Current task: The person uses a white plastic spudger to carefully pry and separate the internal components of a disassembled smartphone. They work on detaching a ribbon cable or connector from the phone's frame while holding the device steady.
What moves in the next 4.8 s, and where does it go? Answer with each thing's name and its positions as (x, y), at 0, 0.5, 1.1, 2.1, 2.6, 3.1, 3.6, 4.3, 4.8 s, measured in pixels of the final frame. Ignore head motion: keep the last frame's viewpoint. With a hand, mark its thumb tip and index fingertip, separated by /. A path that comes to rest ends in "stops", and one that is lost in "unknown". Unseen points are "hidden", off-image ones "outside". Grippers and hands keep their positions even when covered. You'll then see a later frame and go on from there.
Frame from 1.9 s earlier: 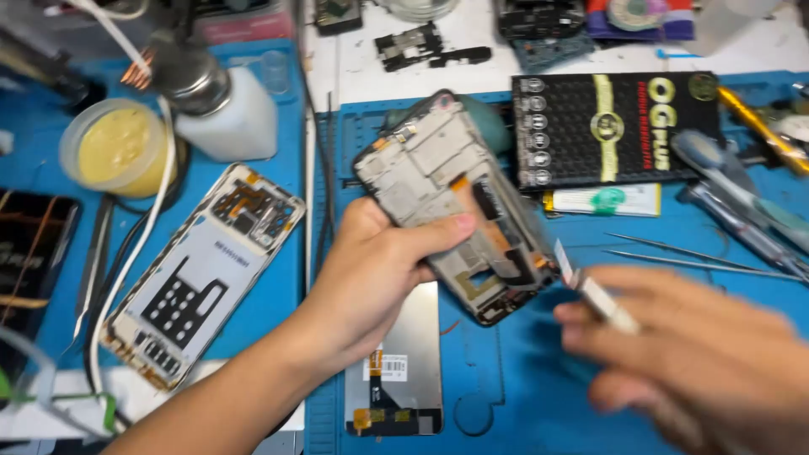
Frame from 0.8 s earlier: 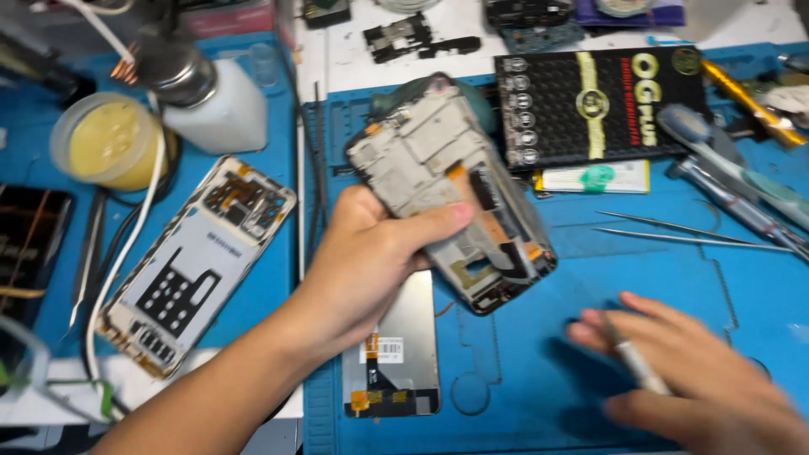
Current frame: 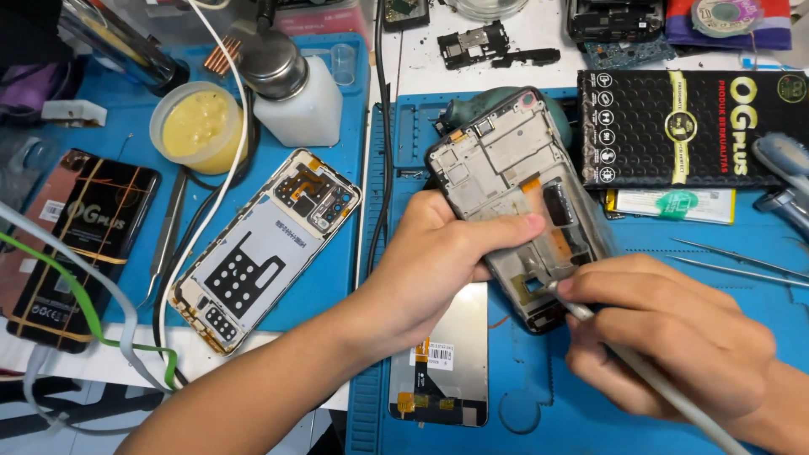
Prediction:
white-handled craft knife (pry tool): (638, 367) (618, 361) (605, 363) (607, 366) (614, 366) (618, 369) (621, 371) (623, 359) (618, 355)
right hand: (571, 318)/(592, 327) (555, 323)/(571, 325) (552, 333)/(561, 320) (550, 328)/(566, 330) (558, 335)/(575, 337) (563, 341)/(580, 343) (568, 336)/(589, 346) (572, 338)/(575, 330) (566, 327)/(573, 327)

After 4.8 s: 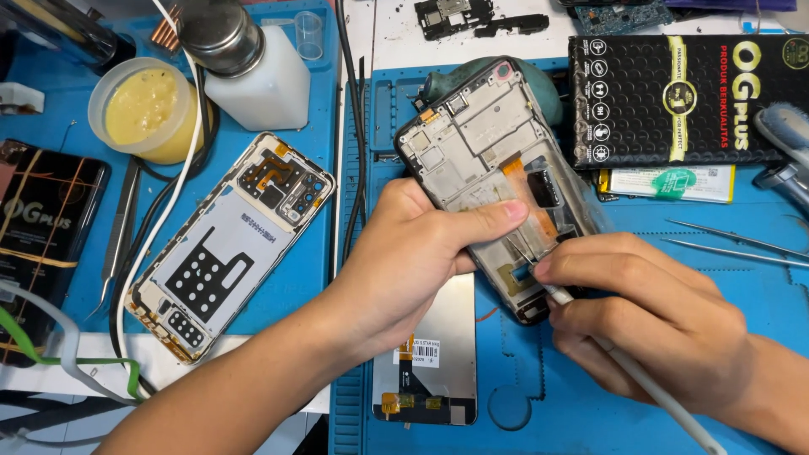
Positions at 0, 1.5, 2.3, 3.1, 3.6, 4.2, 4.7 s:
white-handled craft knife (pry tool): (614, 353) (623, 365) (616, 352) (607, 348) (620, 359) (629, 367) (625, 369)
right hand: (559, 324)/(566, 322) (564, 331)/(582, 338) (559, 326)/(563, 313) (551, 327)/(559, 312) (562, 325)/(567, 326) (570, 321)/(582, 335) (570, 340)/(581, 338)

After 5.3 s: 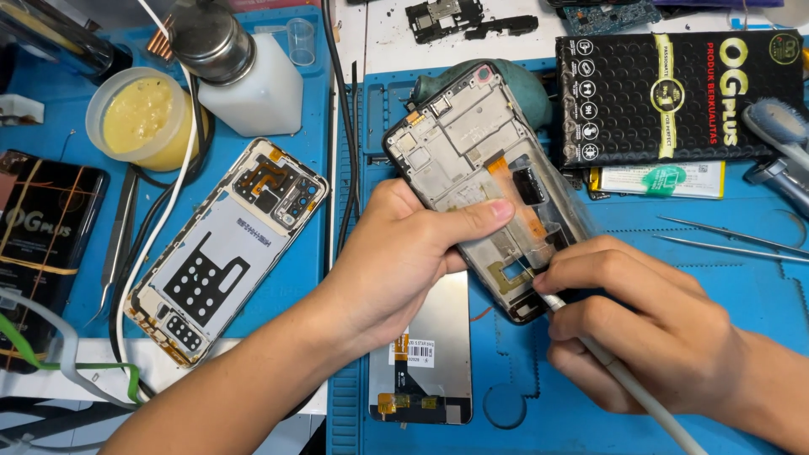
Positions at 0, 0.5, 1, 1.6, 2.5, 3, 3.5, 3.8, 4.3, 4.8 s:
smartphone midframe with orange ribbon cable: (488, 193) (486, 192) (487, 192) (488, 192) (494, 208) (506, 221) (510, 224) (516, 222) (525, 225) (529, 224)
white-handled craft knife (pry tool): (608, 361) (606, 360) (604, 354) (604, 361) (636, 331) (606, 324) (613, 316) (612, 314) (607, 302) (614, 300)
left hand: (507, 210)/(519, 193) (505, 209)/(518, 194) (507, 209)/(519, 192) (507, 210)/(519, 197) (510, 214)/(521, 197) (518, 211)/(535, 200) (522, 215)/(540, 206) (528, 212)/(556, 200) (534, 221)/(557, 208) (533, 224)/(557, 215)
right hand: (553, 339)/(562, 329) (551, 337)/(561, 324) (551, 324)/(556, 314) (553, 333)/(562, 324) (581, 291)/(553, 276) (558, 303)/(551, 296) (544, 289)/(553, 286) (554, 292)/(555, 288) (562, 275)/(564, 265) (572, 277)/(572, 274)

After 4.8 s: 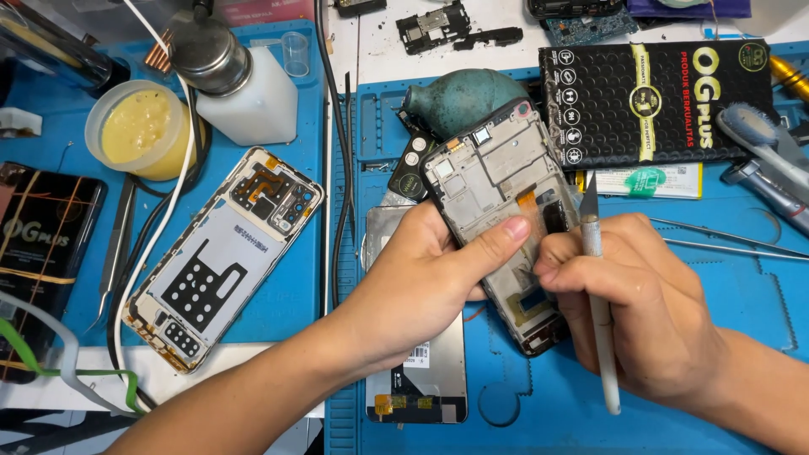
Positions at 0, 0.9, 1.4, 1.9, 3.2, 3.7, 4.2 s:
smartphone midframe with orange ribbon cable: (518, 226) (499, 210) stops
white-handled craft knife (pry tool): (600, 297) (699, 262) (703, 243) (700, 239) (783, 215) (746, 234) (666, 370)
left hand: (522, 225)/(544, 217) (500, 205)/(522, 186) (499, 203)/(520, 186) (499, 203)/(517, 186) (497, 205)/(512, 188) stops
right hand: (560, 276)/(560, 273) (630, 231)/(652, 228) (624, 210)/(673, 192) (609, 221)/(668, 183) (685, 156)/(786, 42) (666, 182)/(731, 191) (578, 323)/(574, 303)

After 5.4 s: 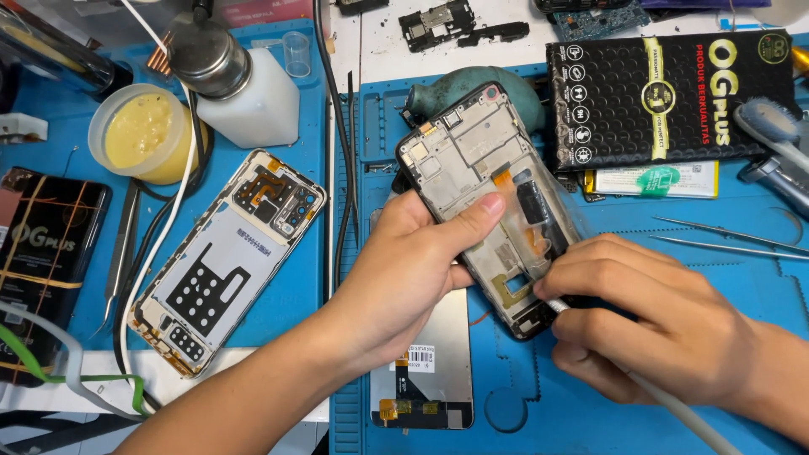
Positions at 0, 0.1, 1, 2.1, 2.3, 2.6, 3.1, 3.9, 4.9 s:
smartphone midframe with orange ribbon cable: (497, 210) (498, 210) (496, 209) (497, 209) (498, 210) (495, 210) (495, 211) (497, 213) (517, 227)
white-handled craft knife (pry tool): (626, 370) (627, 370) (643, 369) (656, 360) (658, 358) (670, 362) (661, 371) (688, 333) (585, 332)
left hand: (497, 201)/(516, 187) (498, 201)/(517, 185) (497, 201)/(516, 186) (497, 199)/(516, 184) (495, 200)/(515, 182) (496, 198)/(518, 185) (495, 199)/(515, 181) (500, 200)/(519, 188) (505, 227)/(508, 219)
right hand: (556, 339)/(575, 328) (556, 337)/(575, 326) (563, 341)/(573, 324) (550, 314)/(549, 300) (546, 311)/(545, 298) (541, 304)/(546, 301) (565, 317)/(540, 306) (561, 332)/(551, 281) (546, 313)/(556, 308)

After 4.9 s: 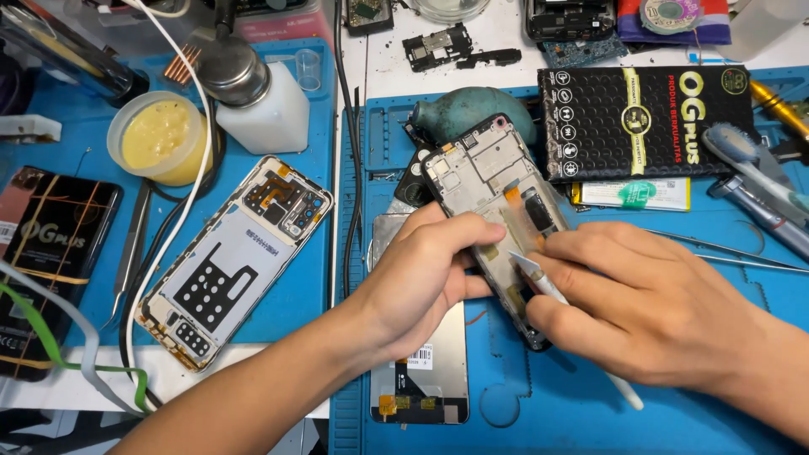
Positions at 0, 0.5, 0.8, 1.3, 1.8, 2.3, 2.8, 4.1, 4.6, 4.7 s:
smartphone midframe with orange ribbon cable: (511, 230) (513, 228) (512, 223) (534, 226) (542, 219) (546, 220) (538, 237) (531, 223) stops
white-handled craft knife (pry tool): (573, 324) (621, 295) (693, 276) (726, 237) (722, 252) (726, 254) (718, 260) (742, 218) (648, 324) (632, 342)
left hand: (500, 230)/(502, 223) (491, 237)/(518, 215) (490, 238)/(504, 214) (518, 253)/(520, 189) (543, 253)/(539, 186) (544, 244)/(541, 191) (531, 235)/(538, 184) (514, 242)/(519, 185) (505, 232)/(519, 200) (511, 236)/(524, 202)
right hand: (538, 307)/(547, 303) (559, 267)/(565, 265) (616, 215)/(620, 204) (603, 233)/(647, 179) (594, 246)/(649, 193) (596, 237)/(649, 196) (586, 244)/(635, 206) (658, 213)/(738, 73) (622, 358)/(603, 332) (598, 346)/(583, 292)

